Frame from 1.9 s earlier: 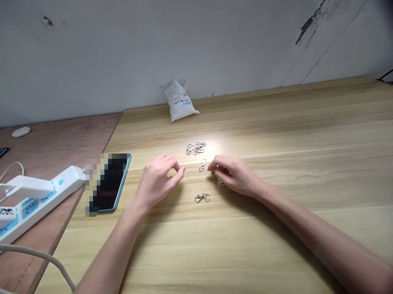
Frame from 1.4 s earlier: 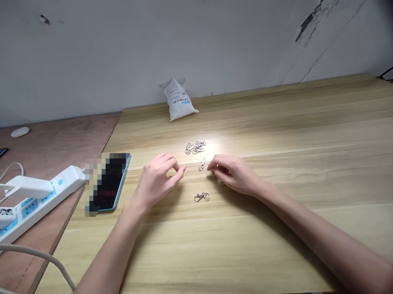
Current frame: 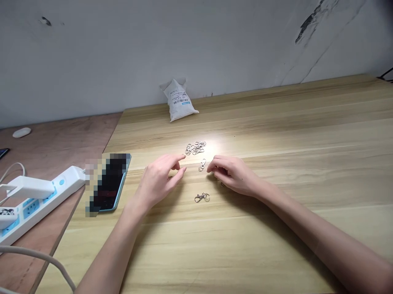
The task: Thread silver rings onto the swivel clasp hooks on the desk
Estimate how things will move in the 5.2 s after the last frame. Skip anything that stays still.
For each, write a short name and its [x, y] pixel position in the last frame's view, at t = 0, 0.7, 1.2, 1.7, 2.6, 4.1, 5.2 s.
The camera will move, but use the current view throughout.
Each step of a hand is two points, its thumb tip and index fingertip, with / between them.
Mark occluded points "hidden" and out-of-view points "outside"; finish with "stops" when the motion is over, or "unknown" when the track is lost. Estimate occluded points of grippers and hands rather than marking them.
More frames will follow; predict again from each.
left hand: [183, 168]/[186, 159] [182, 171]/[185, 161] [183, 172]/[182, 174] [182, 172]/[184, 170] [183, 174]/[185, 164] [180, 169]/[181, 171] [183, 169]/[183, 173]
right hand: [216, 170]/[209, 175] [216, 170]/[210, 175] [216, 171]/[210, 175] [216, 171]/[210, 175] [216, 171]/[210, 175] [216, 171]/[210, 175] [219, 164]/[211, 166]

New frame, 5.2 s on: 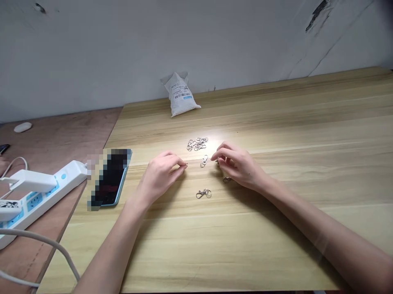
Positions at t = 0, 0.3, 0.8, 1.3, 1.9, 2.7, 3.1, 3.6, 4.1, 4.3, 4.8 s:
left hand: [184, 166]/[184, 169] [185, 166]/[183, 171] [184, 165]/[183, 169] [185, 167]/[186, 169] [185, 167]/[185, 170] [181, 168]/[182, 171] [184, 168]/[186, 170] [195, 172]/[197, 173] stops
right hand: [221, 161]/[213, 163] [220, 160]/[214, 163] [218, 164]/[213, 167] [217, 163]/[210, 163] [216, 165]/[211, 167] [215, 166]/[214, 167] [215, 165]/[214, 167] [213, 165]/[210, 168] [210, 169]/[206, 172] [209, 169]/[205, 172] [212, 165]/[208, 168]

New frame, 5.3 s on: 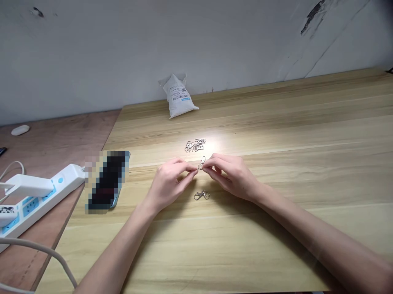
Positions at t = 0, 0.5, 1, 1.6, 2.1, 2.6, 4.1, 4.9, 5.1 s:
left hand: [194, 172]/[197, 172] [194, 172]/[196, 172] [193, 171]/[195, 172] [194, 172]/[196, 172] [195, 172]/[198, 172] [195, 172]/[198, 172] [198, 170]/[199, 171] [173, 162]/[174, 165] [174, 162]/[174, 164]
right hand: [208, 168]/[205, 171] [208, 168]/[206, 170] [209, 167]/[207, 170] [209, 168]/[206, 170] [207, 170]/[204, 172] [205, 172]/[199, 172] [206, 173]/[202, 175] [221, 154]/[217, 154] [221, 156]/[216, 156]

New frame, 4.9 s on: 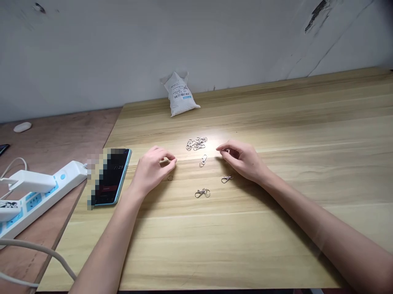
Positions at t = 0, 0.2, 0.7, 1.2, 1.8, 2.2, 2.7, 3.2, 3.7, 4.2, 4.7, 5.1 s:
silver swivel clasp hook: [204, 159] [204, 159] [204, 159] [204, 159] [204, 159] [207, 158] [209, 163] [207, 165] [210, 164] [210, 166] [205, 163] [208, 162]
left hand: [174, 160]/[175, 163] [175, 159]/[175, 162] [175, 161]/[177, 162] [174, 160]/[175, 163] [180, 166]/[177, 167] [202, 160]/[200, 160] [202, 164]/[201, 165] [204, 166]/[205, 167] [205, 167]/[208, 167] [205, 168]/[208, 170] [198, 163]/[201, 164] [199, 163]/[199, 167]
right hand: [222, 152]/[218, 153] [222, 154]/[217, 154] [223, 154]/[217, 154] [225, 152]/[216, 151] [224, 156]/[217, 160] [224, 160]/[219, 163] [219, 160]/[213, 157] [209, 167]/[208, 167] [211, 166]/[206, 170] [213, 167]/[214, 170] [209, 166]/[206, 169] [218, 164]/[206, 165]

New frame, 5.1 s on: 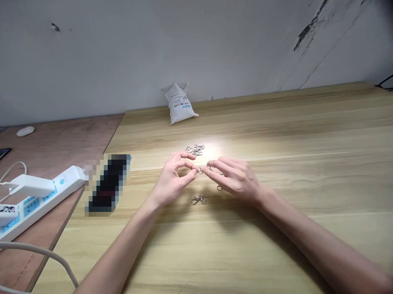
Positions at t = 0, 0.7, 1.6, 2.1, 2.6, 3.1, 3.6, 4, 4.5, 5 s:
silver swivel clasp hook: [204, 170] [201, 171] [198, 176] [201, 169] hidden hidden hidden hidden hidden hidden
small silver ring: [200, 170] [199, 171] [195, 171] [197, 168] [170, 170] stops
silver swivel clasp with ring: [199, 199] [199, 199] [199, 199] [199, 199] [199, 199] [199, 199] [200, 195] [197, 173] [201, 172] [202, 173]
left hand: [196, 170]/[196, 174] [197, 170]/[199, 172] [190, 170]/[193, 172] [193, 169]/[195, 169] [168, 170]/[168, 173] [201, 201]/[201, 198] [198, 190]/[196, 195] [196, 177]/[196, 181] [197, 171]/[201, 177] [198, 176]/[202, 177]
right hand: [214, 172]/[203, 172] [204, 177]/[200, 177] [207, 182]/[203, 187] [206, 174]/[203, 173] [216, 166]/[210, 168] [214, 166]/[211, 168] [213, 167]/[210, 170] [211, 174]/[205, 172] [204, 178]/[203, 185] [207, 175]/[201, 178]

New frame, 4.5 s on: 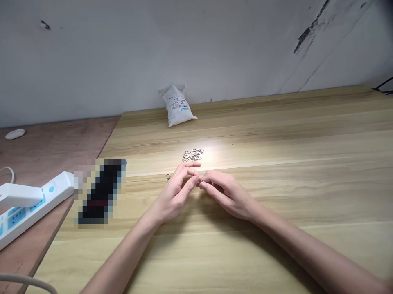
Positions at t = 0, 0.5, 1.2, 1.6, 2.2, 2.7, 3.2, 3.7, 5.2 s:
left hand: [197, 178]/[200, 184] [197, 183]/[202, 184] [194, 185]/[196, 187] [197, 183]/[198, 186] [196, 179]/[199, 176] [195, 178]/[198, 178] [200, 182]/[203, 186] [198, 181]/[200, 185] [184, 179]/[186, 181]
right hand: [204, 186]/[203, 193] [207, 183]/[200, 186] [208, 184]/[199, 184] [209, 184]/[201, 184] [207, 184]/[201, 186] [210, 182]/[201, 181] [210, 183]/[202, 183] [210, 183]/[203, 186] [213, 177]/[207, 181]

